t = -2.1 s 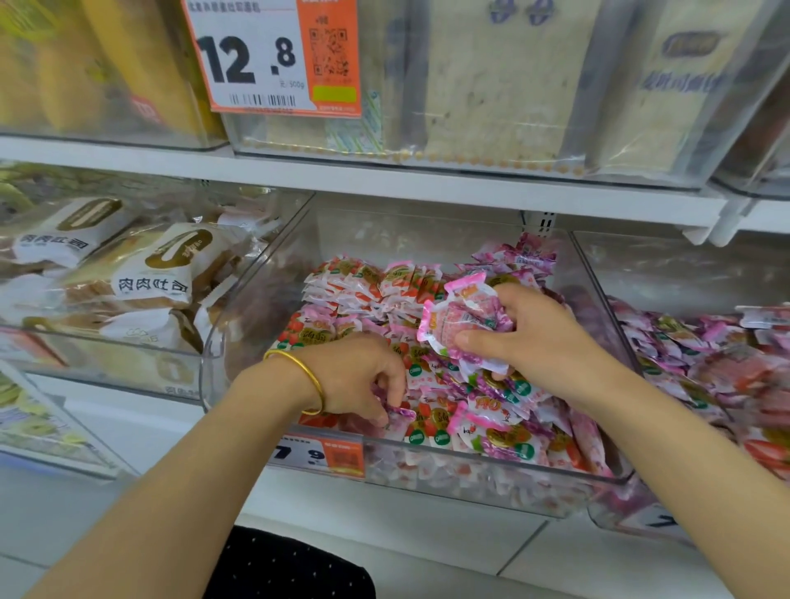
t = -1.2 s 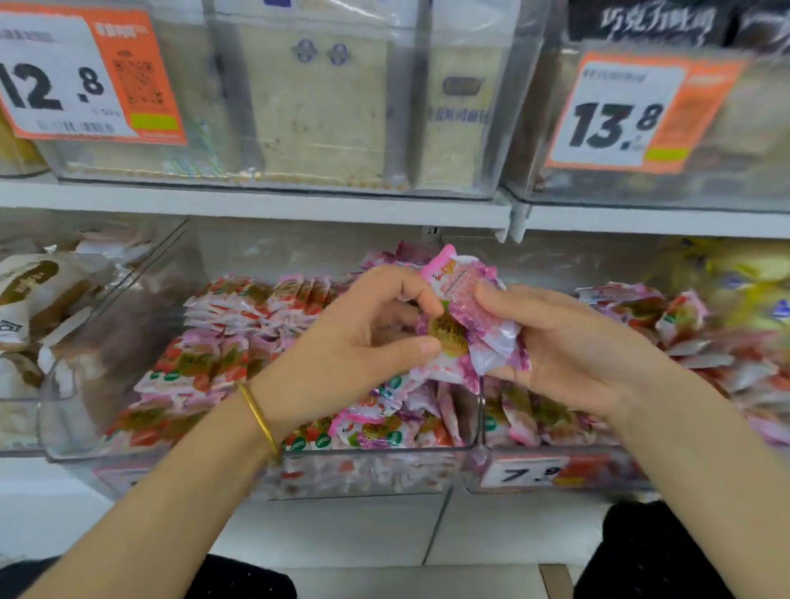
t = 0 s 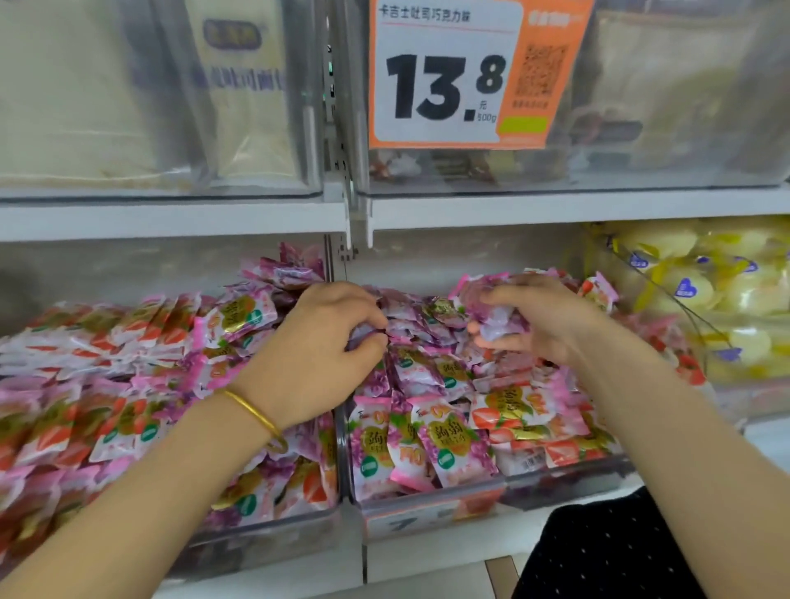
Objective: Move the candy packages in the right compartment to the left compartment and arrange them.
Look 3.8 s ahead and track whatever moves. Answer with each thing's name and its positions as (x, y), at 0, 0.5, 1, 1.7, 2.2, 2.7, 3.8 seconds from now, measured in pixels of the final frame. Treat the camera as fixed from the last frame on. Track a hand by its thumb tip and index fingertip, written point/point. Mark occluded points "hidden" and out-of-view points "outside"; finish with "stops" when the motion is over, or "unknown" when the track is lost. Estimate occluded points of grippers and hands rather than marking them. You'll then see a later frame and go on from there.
bunch of pink-purple candy packets: (494, 309) (456, 303) (435, 303) hidden hidden hidden hidden
left hand: (390, 320)/(397, 310) (385, 333)/(402, 328) (382, 332)/(405, 324) (252, 338)/(233, 282) (314, 395)/(324, 303) (285, 351)/(316, 305) (249, 503)/(297, 394)
right hand: (471, 302)/(471, 301) (457, 298)/(466, 296) (433, 288)/(442, 298) (358, 298)/(324, 282) (365, 314)/(327, 295) (357, 313)/(323, 298) (322, 433)/(303, 418)

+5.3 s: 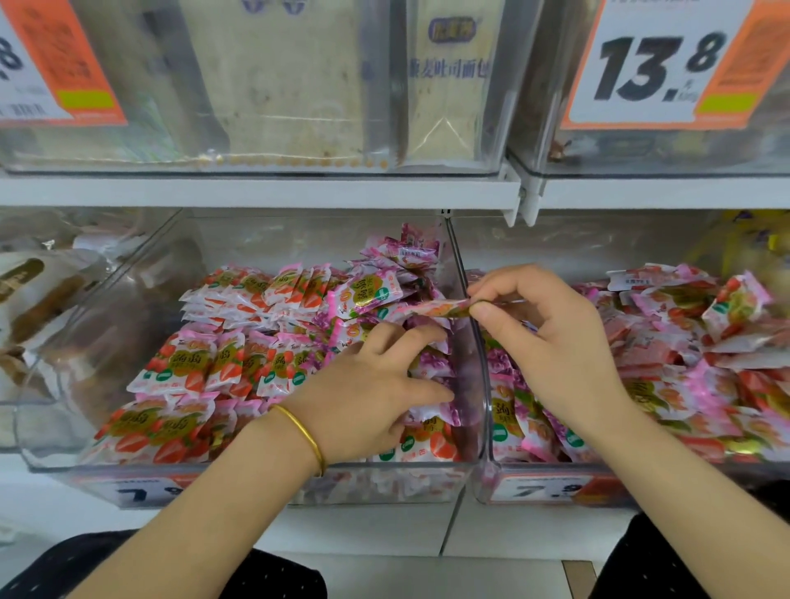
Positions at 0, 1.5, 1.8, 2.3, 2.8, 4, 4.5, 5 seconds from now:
pink grape candy packet: (438, 308) (497, 283) (516, 317) (755, 338) (730, 285) (554, 293) (604, 315) hidden
handful of pink grape candy packets: (389, 324) (378, 299) (413, 322) (662, 389) (674, 355) (567, 367) (598, 410) (592, 418)
left hand: (403, 417)/(456, 391) (364, 272)/(353, 274) (401, 299)/(395, 295) (591, 331)/(592, 331) (613, 314)/(588, 313) (525, 326)/(525, 325) (563, 356)/(580, 358) (558, 363)/(571, 363)
right hand: (474, 303)/(469, 296) (514, 294)/(517, 297) (529, 321)/(524, 302) (774, 277)/(671, 288) (722, 276)/(749, 256) (537, 288)/(554, 289) (592, 292)/(603, 285) (546, 341)/(558, 309)

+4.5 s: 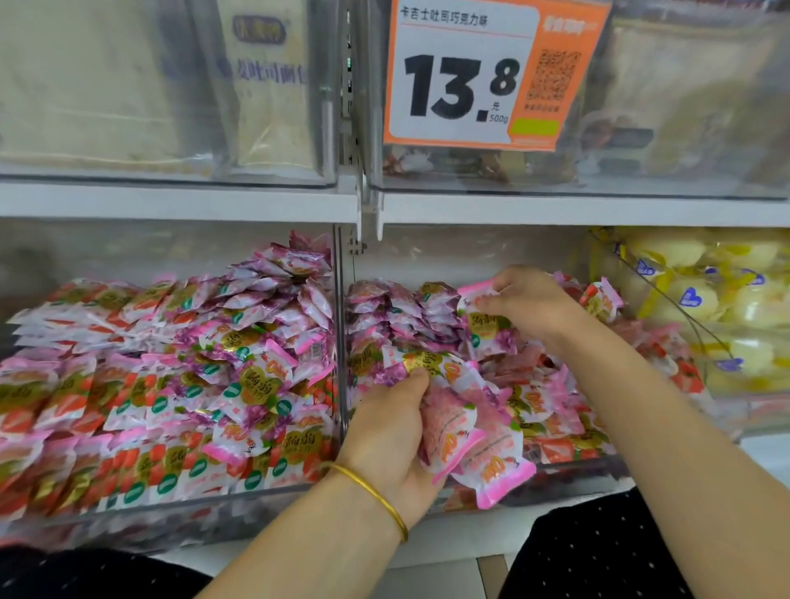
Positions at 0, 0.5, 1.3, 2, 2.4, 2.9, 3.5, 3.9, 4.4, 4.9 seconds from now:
handful of pink grape candy packets: (459, 420) (453, 429) (483, 427) (457, 419) (461, 379) (444, 320) (462, 324) (440, 352) (448, 357) hidden
left hand: (436, 366)/(456, 367) (430, 374)/(447, 372) (449, 358)/(457, 343) (407, 357)/(415, 333) (422, 314)/(404, 272) (347, 293)/(370, 270) (380, 322)/(397, 313) (389, 338)/(396, 309) (414, 339)/(425, 310) (486, 438)/(462, 391)
right hand: (475, 300)/(486, 292) (436, 349)/(449, 317) (474, 322)/(492, 325) (460, 306)/(457, 330) (433, 380)/(435, 332) (432, 329)/(427, 301) (428, 304)/(443, 289) (400, 309)/(426, 331) (443, 339)/(442, 302) (506, 440)/(487, 377)

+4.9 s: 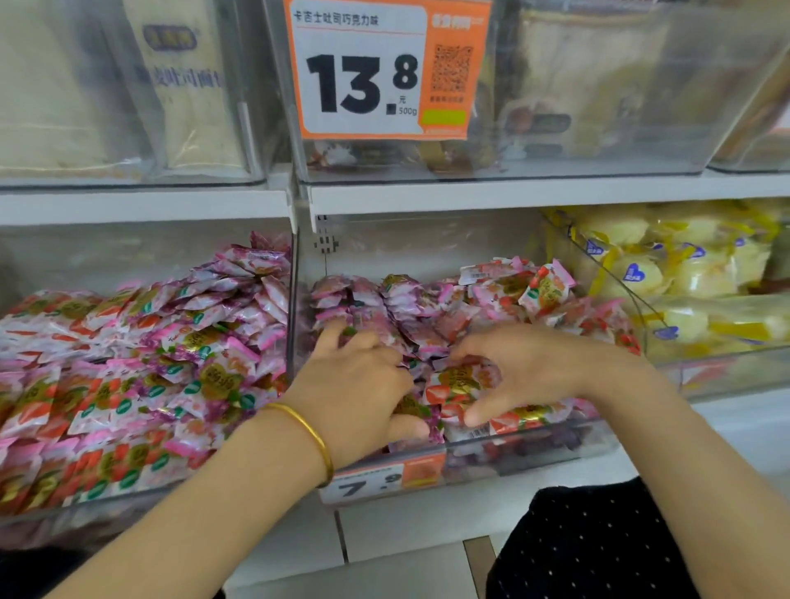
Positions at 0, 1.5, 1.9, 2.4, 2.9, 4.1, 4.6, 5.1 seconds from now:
red strawberry candy packets: (467, 383) (459, 329) (409, 338) (409, 345) (300, 369) outside outside hidden
bunch of red-and-white candy packets: hidden (520, 403) (520, 403) (494, 399) (425, 356) (76, 396) (28, 428) (104, 392)
left hand: (435, 416)/(418, 375) (436, 289)/(474, 334) (424, 319)/(419, 319) (425, 329)/(422, 315) (327, 347)/(360, 320) outside/(18, 377) (30, 441)/(60, 405) (121, 455)/(122, 428)
right hand: (458, 417)/(444, 361) (478, 333)/(450, 295) (501, 374)/(483, 347) (470, 415)/(479, 365) (399, 335)/(385, 325) (72, 381)/(100, 347) (29, 415)/(64, 367) (110, 364)/(123, 342)

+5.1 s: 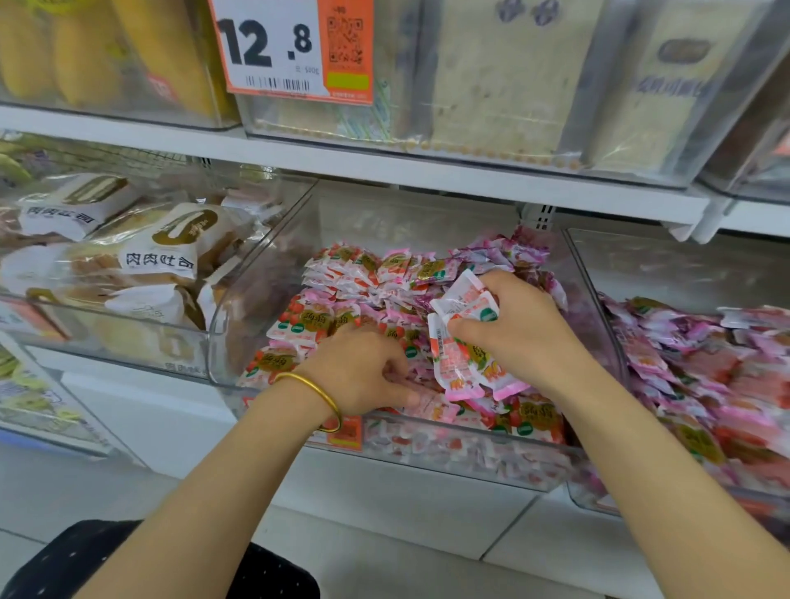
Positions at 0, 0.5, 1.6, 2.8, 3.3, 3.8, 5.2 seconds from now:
bunch of red-and-white candy packets: (469, 340) (490, 328) (455, 338) (461, 353) (440, 387) hidden hidden
left hand: (422, 393)/(411, 370) (394, 341)/(382, 319) (423, 332)/(431, 326) (387, 330)/(373, 325) (374, 360)/(383, 332) (432, 382)/(444, 353) (411, 377)/(403, 354)
right hand: (446, 317)/(456, 302) (471, 299)/(480, 277) (436, 311)/(437, 296) (431, 302)/(432, 302) (419, 381)/(407, 371) (471, 392)/(458, 333) (434, 367)/(447, 317)

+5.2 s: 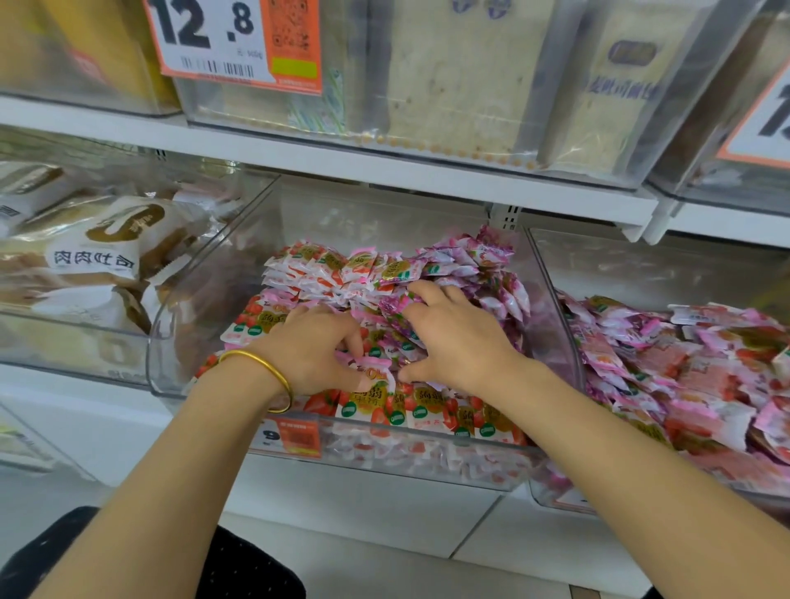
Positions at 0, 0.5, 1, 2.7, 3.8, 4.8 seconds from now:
handful of purple candy packets: (426, 324) (427, 305) (424, 297) (699, 351) (692, 379) hidden
small bunch of pink-purple candy packets: hidden hidden hidden hidden (760, 347) (630, 312)
left hand: (374, 380)/(366, 356) (373, 379)/(367, 353) (374, 367)/(380, 329) (747, 320)/(740, 313) (703, 347)/(705, 355) unknown
right hand: (398, 369)/(412, 318) (415, 340)/(416, 327) (420, 295)/(439, 288) (724, 378)/(698, 320) (782, 337)/(769, 327) (637, 318)/(623, 302)

